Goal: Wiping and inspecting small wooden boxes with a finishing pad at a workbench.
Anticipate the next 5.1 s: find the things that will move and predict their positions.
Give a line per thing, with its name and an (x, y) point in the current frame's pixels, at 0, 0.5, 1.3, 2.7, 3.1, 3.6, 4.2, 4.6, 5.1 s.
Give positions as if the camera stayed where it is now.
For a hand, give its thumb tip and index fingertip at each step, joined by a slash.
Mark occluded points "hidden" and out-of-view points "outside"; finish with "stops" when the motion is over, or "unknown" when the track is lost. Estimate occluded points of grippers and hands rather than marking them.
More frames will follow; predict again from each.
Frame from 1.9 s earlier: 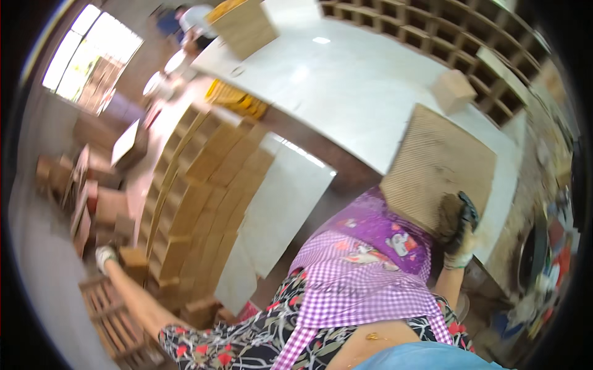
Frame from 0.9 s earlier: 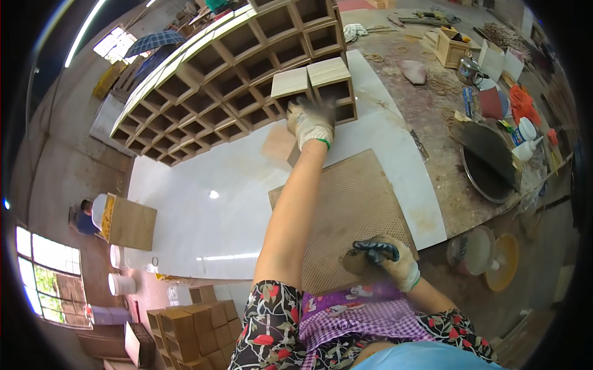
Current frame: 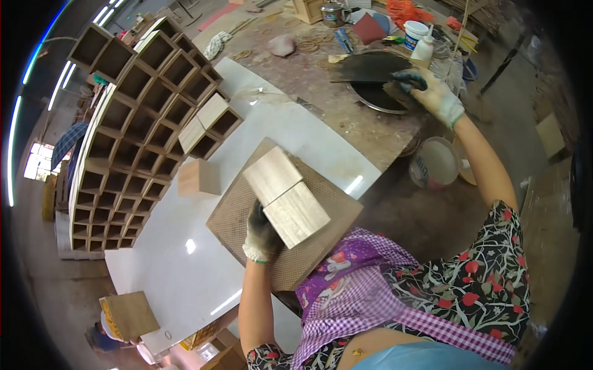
dark brown finishing pad: (400, 92) (393, 98) (394, 77) (266, 166) (261, 211) (246, 225) (219, 210) (283, 291) (258, 223)
pair of small wooden boxes: (285, 197) (284, 203) (287, 200) (265, 215) (255, 222) (253, 230) (255, 231) (262, 221) (289, 247)
left hand: (280, 213)/(280, 198) (251, 217)/(265, 199) (256, 216)/(269, 197) (252, 215)/(263, 197) (252, 212)/(261, 193) (263, 215)/(268, 198) (258, 214)/(263, 192) (253, 217)/(261, 195) (299, 239)/(289, 223)
right hand: (412, 89)/(404, 74) (398, 97)/(388, 88) (401, 72)/(393, 60) (277, 169)/(258, 160) (279, 209)/(254, 208) (261, 221)/(241, 218) (225, 204)/(208, 198) (303, 288)/(278, 292) (268, 220)/(251, 213)

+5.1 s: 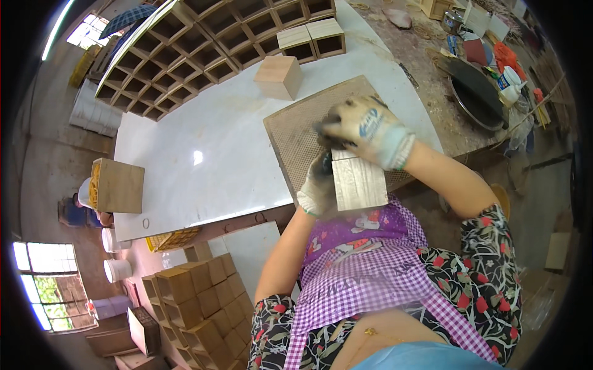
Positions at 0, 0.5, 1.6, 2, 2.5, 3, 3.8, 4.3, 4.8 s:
dark brown finishing pad: (330, 135) (334, 204) (367, 224) (351, 142) (311, 143) (304, 200) (331, 160) (320, 224) (333, 226)
pair of small wooden boxes: (358, 166) (356, 159) (351, 161) (350, 150) (325, 117) (337, 126) (341, 153) (349, 161) (346, 163)
left hand: (353, 173)/(351, 154) (324, 159)/(344, 151) (312, 156)/(336, 146) (324, 138)/(328, 135) (299, 125)/(312, 122) (306, 130)/(318, 127) (326, 160)/(325, 145) (331, 173)/(331, 155) (332, 173)/(325, 156)
right hand: (342, 137)/(328, 123) (354, 216)/(339, 207) (377, 234)/(362, 223) (375, 150)/(350, 134) (326, 156)/(314, 141) (337, 213)/(316, 208) (354, 172)/(322, 159) (331, 232)/(323, 223) (358, 238)/(342, 228)

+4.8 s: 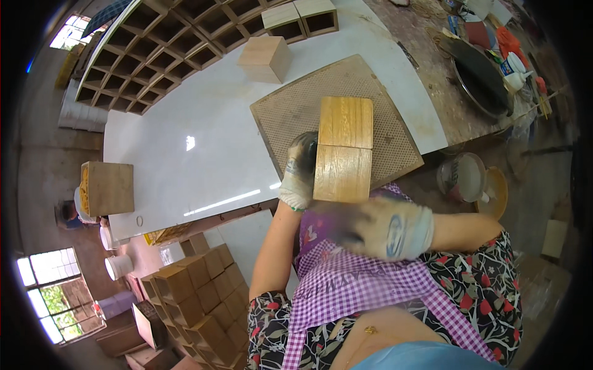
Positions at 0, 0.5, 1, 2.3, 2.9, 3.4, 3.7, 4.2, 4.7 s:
dark brown finishing pad: (332, 220) (316, 91) (299, 117) (358, 157) (307, 107) (378, 79) (395, 131) (406, 134) (307, 166)
pair of small wooden boxes: (345, 148) (329, 120) (338, 126) (338, 99) (327, 78) (313, 83) (324, 105) (326, 108) (334, 138)
left hand: (330, 159)/(321, 140) (308, 124)/(315, 118) (308, 119)/(317, 108) (314, 111)/(322, 103) (304, 94)/(320, 88) (317, 111)/(308, 107) (322, 132)/(301, 103) (332, 125)/(322, 111) (330, 155)/(329, 133)
right hand: (359, 233)/(341, 222) (337, 87)/(311, 66) (313, 108)/(285, 98) (387, 157)/(345, 144) (326, 132)/(302, 119) (393, 78)/(385, 60) (404, 129)/(397, 114) (421, 131)/(412, 113) (331, 173)/(314, 163)

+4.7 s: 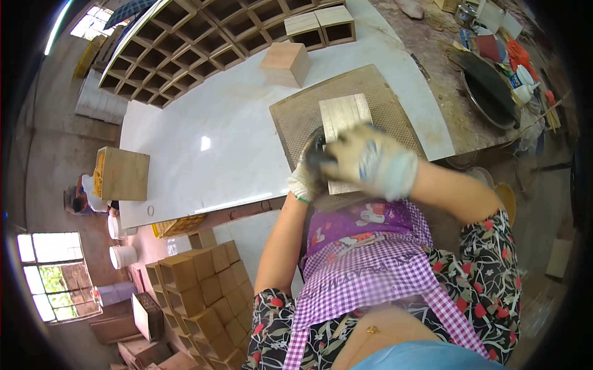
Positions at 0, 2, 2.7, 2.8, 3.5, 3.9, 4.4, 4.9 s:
dark brown finishing pad: (320, 165) (327, 204) (312, 97) (314, 98) (416, 128) (367, 118) (405, 136) (358, 127)
pair of small wooden boxes: (347, 142) (350, 138) (326, 138) (328, 137) (335, 135) (334, 139) (341, 137) (340, 138)
left hand: (342, 158)/(342, 137) (328, 145)/(332, 136) (325, 136)/(315, 130) (326, 134)/(315, 130) (332, 129)/(317, 135) (312, 141)/(341, 120) (333, 144)/(342, 118) (328, 142)/(322, 90)
right hand: (342, 172)/(327, 162) (344, 226)/(326, 217) (325, 83)/(311, 72) (324, 88)/(309, 79) (439, 129)/(424, 106) (377, 124)/(368, 108) (425, 137)/(415, 113) (365, 136)/(351, 122)

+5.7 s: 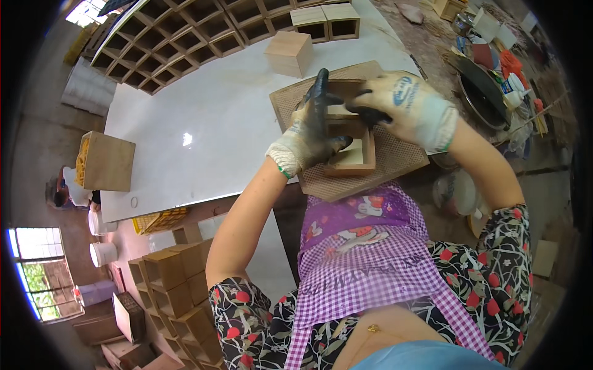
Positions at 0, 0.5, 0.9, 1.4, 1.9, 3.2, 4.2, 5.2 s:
dark brown finishing pad: (367, 113) (364, 124) (342, 175) (389, 149) (389, 140) (386, 143) (378, 144) (443, 113)
pair of small wooden boxes: (347, 128) (350, 125) (349, 120) (340, 125) (224, 239) hidden hidden hidden
pair of small wooden boxes: hidden hidden hidden hidden hidden hidden outside (323, 117)
left hand: (348, 140)/(327, 75) (337, 126)/(348, 113) (339, 122)/(345, 113) (344, 128)/(345, 114) (218, 250)/(197, 237) (124, 279)/(120, 276) outside (334, 136)/(328, 109)
right hand: (379, 120)/(357, 103) (382, 134)/(369, 117) (371, 189)/(344, 177) (409, 154)/(395, 134) (397, 125)/(382, 106) (396, 123)/(382, 116) (388, 145)/(383, 132) (466, 106)/(453, 89)

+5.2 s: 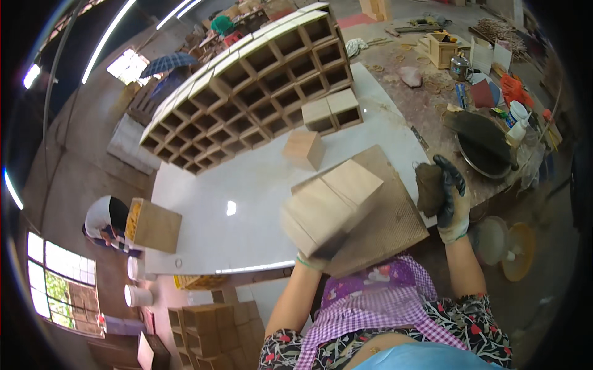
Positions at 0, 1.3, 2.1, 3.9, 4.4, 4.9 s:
dark brown finishing pad: (429, 189) (372, 195) (328, 199) (348, 215) (335, 239) (353, 252)
pair of small wooden boxes: (332, 207) (342, 219) (338, 225) (364, 214) (363, 211) (355, 211)
left hand: (342, 222)/(335, 200) (355, 227)/(350, 204) (325, 214)/(339, 204) (336, 217)/(349, 205) (331, 213)/(348, 205) (324, 217)/(338, 205)
right hand: (449, 177)/(439, 161) (384, 200)/(374, 185) (332, 196)/(322, 183) (351, 218)/(344, 208) (347, 244)/(334, 237) (362, 258)/(348, 249)

